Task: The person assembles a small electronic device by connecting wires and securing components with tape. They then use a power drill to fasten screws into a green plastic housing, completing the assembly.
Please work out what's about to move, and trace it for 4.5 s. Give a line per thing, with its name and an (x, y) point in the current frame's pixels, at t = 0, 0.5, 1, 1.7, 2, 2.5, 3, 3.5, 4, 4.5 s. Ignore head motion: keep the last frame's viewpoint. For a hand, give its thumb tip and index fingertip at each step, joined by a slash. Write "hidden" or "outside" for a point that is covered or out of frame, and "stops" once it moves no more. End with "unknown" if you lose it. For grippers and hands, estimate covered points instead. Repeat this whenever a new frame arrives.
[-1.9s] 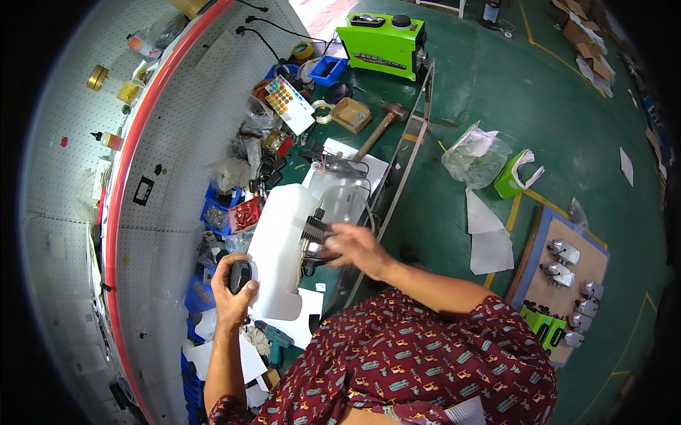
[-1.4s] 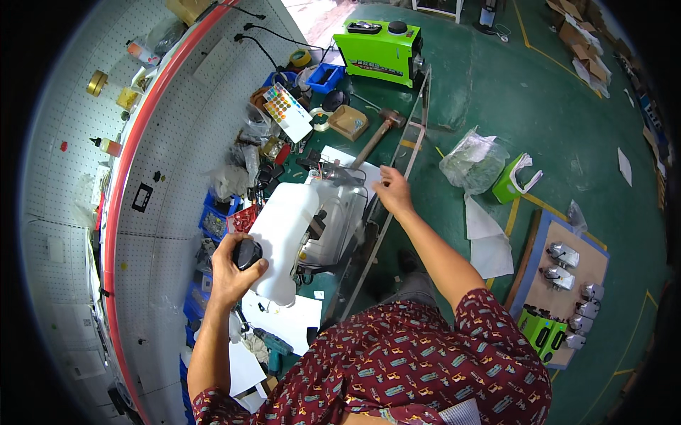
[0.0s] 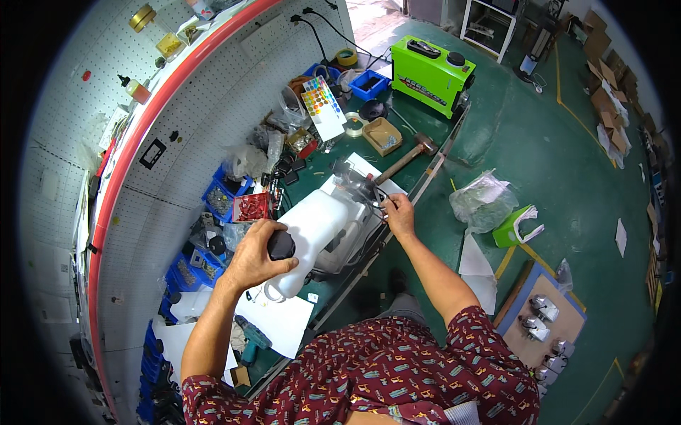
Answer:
white plastic tank with black cap: (305, 238) (324, 229) (319, 232) (308, 233) (317, 226) (326, 220) stops
left hand: (294, 264)/(283, 230) (298, 271)/(301, 235) (291, 272)/(290, 239) (297, 255)/(278, 233) (298, 249)/(281, 224) (325, 237)/(313, 197) (327, 176)/(323, 175) (331, 180)/(329, 184) (332, 175)/(326, 185) (320, 186)/(309, 177)
right hand: (384, 201)/(386, 199) (389, 188)/(389, 190) (378, 201)/(380, 198) (370, 202)/(371, 209) (370, 202)/(373, 201) (370, 203)/(374, 196) (369, 203)/(373, 195) (368, 207)/(371, 199) stops

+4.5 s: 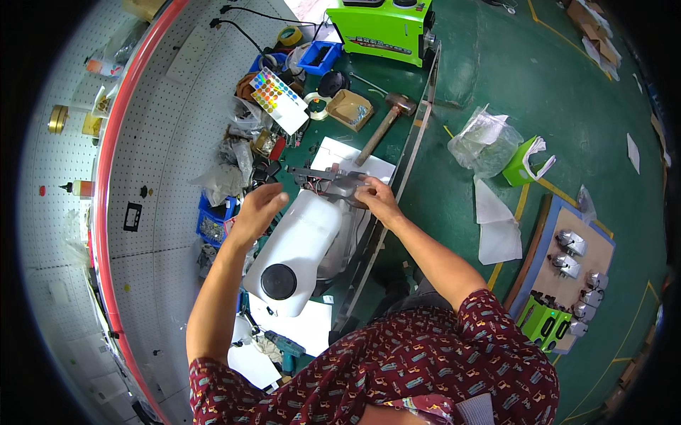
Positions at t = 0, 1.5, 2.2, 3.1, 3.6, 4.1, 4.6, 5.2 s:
white plastic tank with black cap: (296, 251) (302, 233) stops
clear flexible tube: hidden hidden (369, 226) (370, 220) (371, 217) (386, 223) (407, 209) (381, 151)
left hand: (288, 200)/(279, 188) (291, 258)/(276, 246) (301, 266)/(287, 255) (303, 264)/(289, 255) (306, 264)/(290, 254) (304, 265)/(289, 255) stops
right hand: (354, 197)/(356, 177) (354, 189)/(349, 178) (363, 197)/(359, 184) (373, 180)/(367, 175) (365, 190)/(364, 184) (380, 192)/(383, 194) (410, 189)/(409, 190) (387, 168)/(384, 166)

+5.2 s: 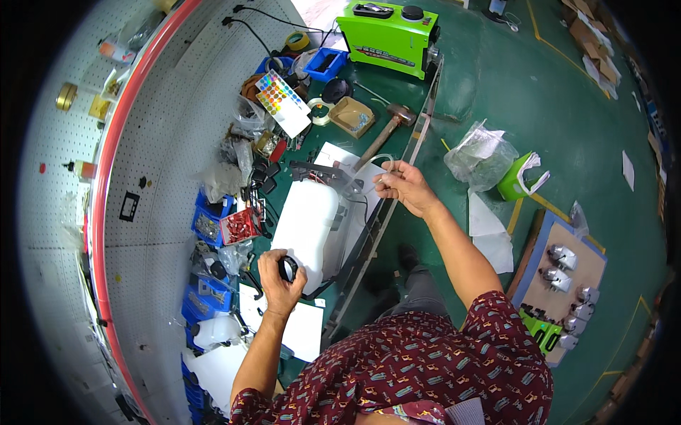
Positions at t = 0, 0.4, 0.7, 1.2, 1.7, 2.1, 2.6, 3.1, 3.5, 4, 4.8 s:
clear flexible tube: (381, 158) (364, 177) (354, 182) (352, 188) (350, 190) (352, 197) (378, 215) (371, 229) (374, 231) (367, 221) (364, 231)
right hand: (386, 174)/(383, 172) (372, 180)/(374, 175) (361, 184)/(364, 181) (359, 181)/(359, 184) (361, 177)/(357, 182) (365, 195)/(362, 196) (401, 222)/(403, 218) (386, 205)/(383, 194) (391, 191)/(384, 190) (361, 204)/(363, 199) (372, 216)/(372, 221)

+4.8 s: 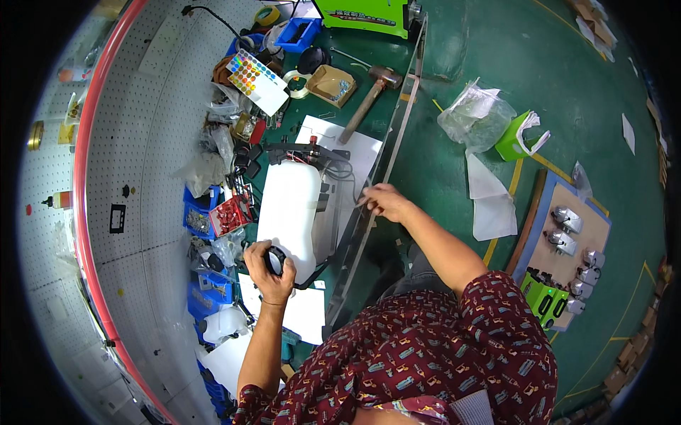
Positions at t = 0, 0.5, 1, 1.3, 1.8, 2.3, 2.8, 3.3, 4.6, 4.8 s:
clear flexible tube: (358, 205) (364, 174) (347, 198) (345, 200) hidden hidden hidden hidden hidden hidden
black power cable: (345, 175) (345, 175) (345, 175) (345, 175) (343, 187) (341, 179) (344, 175) (338, 179) stops
right hand: (363, 188)/(365, 193) (368, 169)/(366, 166) (347, 196)/(347, 193) (346, 194)/(346, 190) (344, 200)/(344, 199) (349, 192)/(344, 189) (355, 180)/(355, 177) (349, 159)/(346, 148) (335, 178)/(336, 165) (338, 179)/(338, 166)

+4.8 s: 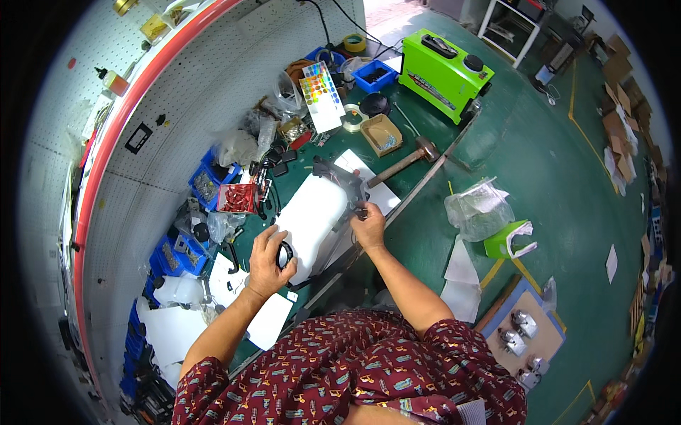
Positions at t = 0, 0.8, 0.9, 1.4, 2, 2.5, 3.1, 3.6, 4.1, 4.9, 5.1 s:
black power cable: (361, 211) (360, 220) (360, 220) (358, 221) (357, 223) (356, 222) (359, 224) stops
left hand: (292, 261)/(283, 233) (321, 183)/(317, 165) (322, 182)/(319, 167) (323, 182)/(317, 169) (322, 181)/(317, 167) (323, 181)/(317, 166) (323, 181)/(319, 164) (321, 180)/(317, 164) (321, 180)/(318, 164) (314, 171)/(311, 167) (314, 172)/(311, 168)
right hand: (353, 214)/(359, 203) (364, 205)/(363, 205) (364, 207)/(362, 207) (364, 209)/(364, 207) (360, 215)/(357, 213) (358, 212)/(357, 209) (366, 208)/(362, 206) (362, 213)/(366, 208) (360, 219)/(358, 207) (363, 205)/(368, 199) (363, 203)/(368, 191)

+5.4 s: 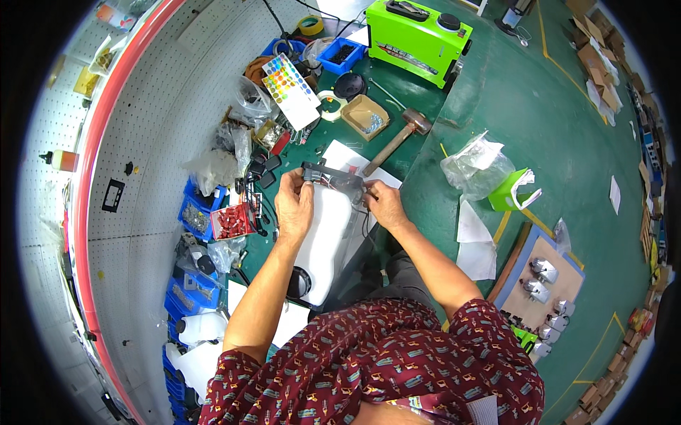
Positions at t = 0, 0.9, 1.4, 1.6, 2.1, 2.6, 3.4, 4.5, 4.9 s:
black power cable: (367, 221) (376, 229) (386, 255) (386, 242) (388, 243) (401, 243) (390, 202) (358, 220) (360, 218)
left hand: (306, 182)/(300, 173) (305, 176)/(299, 170) (303, 172)/(293, 162) (306, 195)/(298, 179) (393, 280)/(384, 269) (377, 270)/(376, 263) (356, 251)/(330, 238) (329, 232)/(339, 227) (333, 230)/(350, 223)
right hand: (363, 196)/(365, 188) (374, 227)/(369, 225) (385, 237)/(383, 236) (387, 232)/(384, 234) (385, 225)/(383, 227) (400, 231)/(397, 234) (359, 205)/(358, 201) (348, 198)/(351, 200) (348, 196)/(351, 199)

